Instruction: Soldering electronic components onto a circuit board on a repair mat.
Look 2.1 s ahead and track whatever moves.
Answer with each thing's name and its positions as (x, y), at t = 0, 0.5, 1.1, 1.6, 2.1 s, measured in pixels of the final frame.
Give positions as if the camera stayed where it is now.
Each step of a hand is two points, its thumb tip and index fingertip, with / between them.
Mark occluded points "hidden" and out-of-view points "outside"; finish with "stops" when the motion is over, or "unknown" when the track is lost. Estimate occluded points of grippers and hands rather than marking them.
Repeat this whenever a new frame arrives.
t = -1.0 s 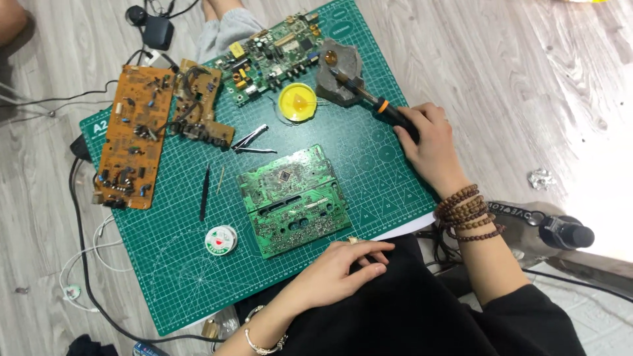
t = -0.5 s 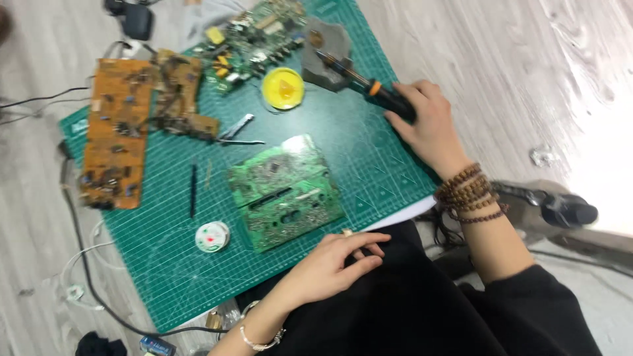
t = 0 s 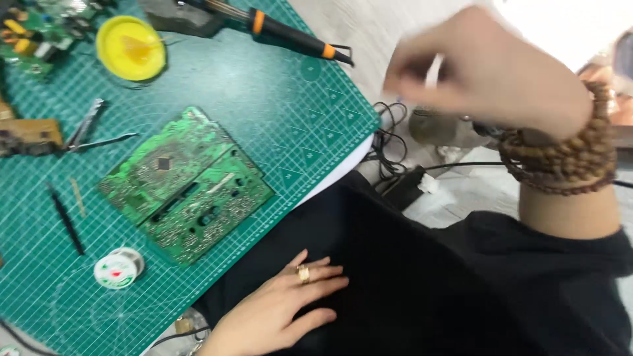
black power adapter with cable: (405, 188) (388, 193) (391, 186) (379, 137) (394, 147)
left hand: (332, 316)/(343, 283) (318, 339)/(319, 343) (309, 329)/(316, 329) (311, 323)/(320, 323) (317, 324)/(325, 321)
right hand: (391, 90)/(394, 82) (394, 191)/(383, 184) (386, 195)/(370, 185) (378, 129)/(370, 115) (406, 196)/(379, 188)

